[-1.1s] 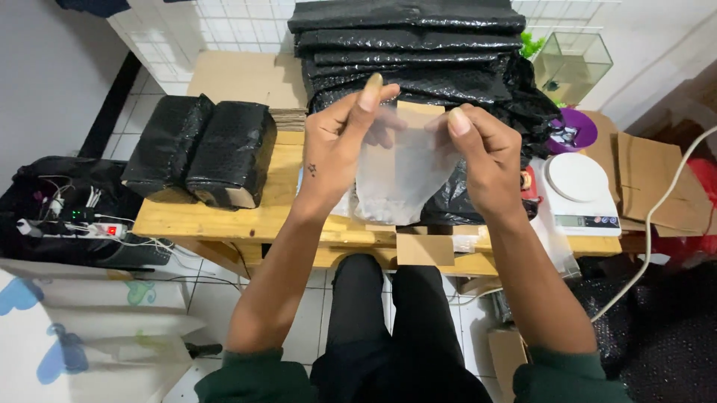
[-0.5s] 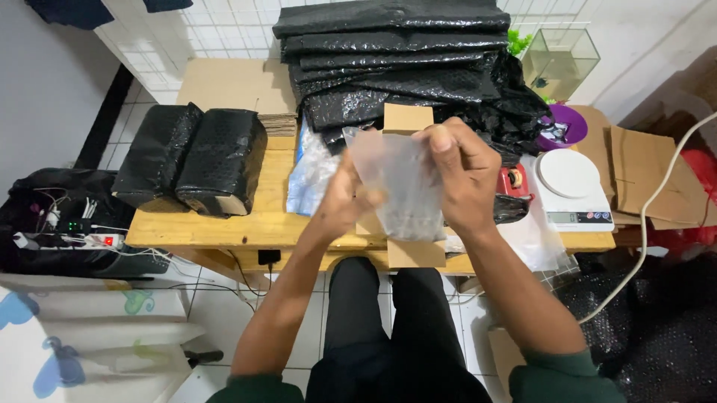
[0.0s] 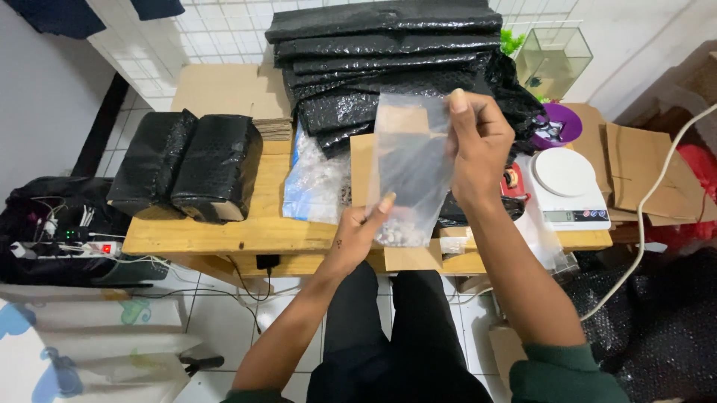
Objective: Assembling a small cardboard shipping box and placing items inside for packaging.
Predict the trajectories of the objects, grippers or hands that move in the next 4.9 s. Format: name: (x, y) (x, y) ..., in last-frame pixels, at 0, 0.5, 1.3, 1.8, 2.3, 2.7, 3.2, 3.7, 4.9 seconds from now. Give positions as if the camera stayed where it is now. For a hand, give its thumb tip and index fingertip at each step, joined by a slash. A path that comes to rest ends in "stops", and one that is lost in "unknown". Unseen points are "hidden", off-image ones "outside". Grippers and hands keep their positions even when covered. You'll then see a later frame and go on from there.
clear plastic bag of small white pieces: (410, 174) (396, 163) (398, 189) (401, 204) (401, 209) (400, 214) (401, 221) (396, 223) (391, 203)
left hand: (394, 190)/(373, 241) (376, 174)/(358, 223) (367, 187)/(375, 215) (379, 194)/(376, 222) (385, 180)/(365, 229) (370, 171)/(378, 200) (395, 195)/(366, 187) (386, 196)/(358, 193) (372, 205)/(361, 175)
right hand: (459, 97)/(447, 105) (415, 186)/(408, 186) (434, 170)/(428, 185) (438, 172)/(440, 202) (430, 183)/(434, 158) (404, 197)/(413, 208) (418, 189)/(422, 173) (415, 200)/(419, 183) (431, 231)/(413, 203)

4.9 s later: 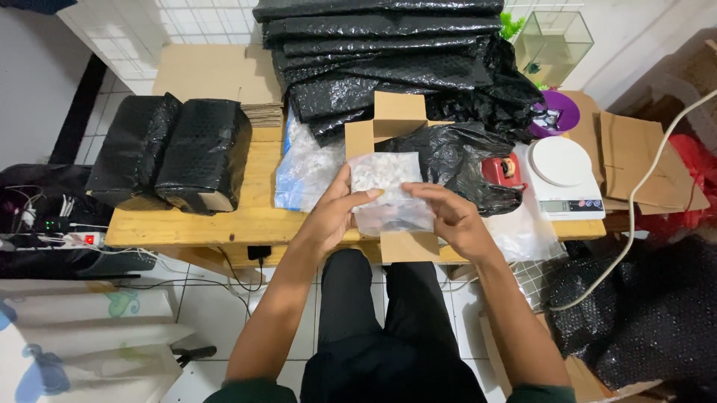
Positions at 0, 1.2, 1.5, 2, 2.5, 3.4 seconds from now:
clear plastic bag of small white pieces: (389, 193) (399, 187) (404, 186) (421, 195) (457, 237) (520, 231)
left hand: (369, 195)/(357, 164) (391, 242)/(387, 168) (391, 199)/(385, 162) (411, 204)/(415, 164) (452, 233)/(472, 204) (507, 190)/(504, 178)
right hand: (430, 222)/(412, 193) (430, 191)/(424, 195) (432, 193)/(429, 193) (450, 206)/(470, 170) (487, 247)/(485, 192) (514, 248)/(509, 226)

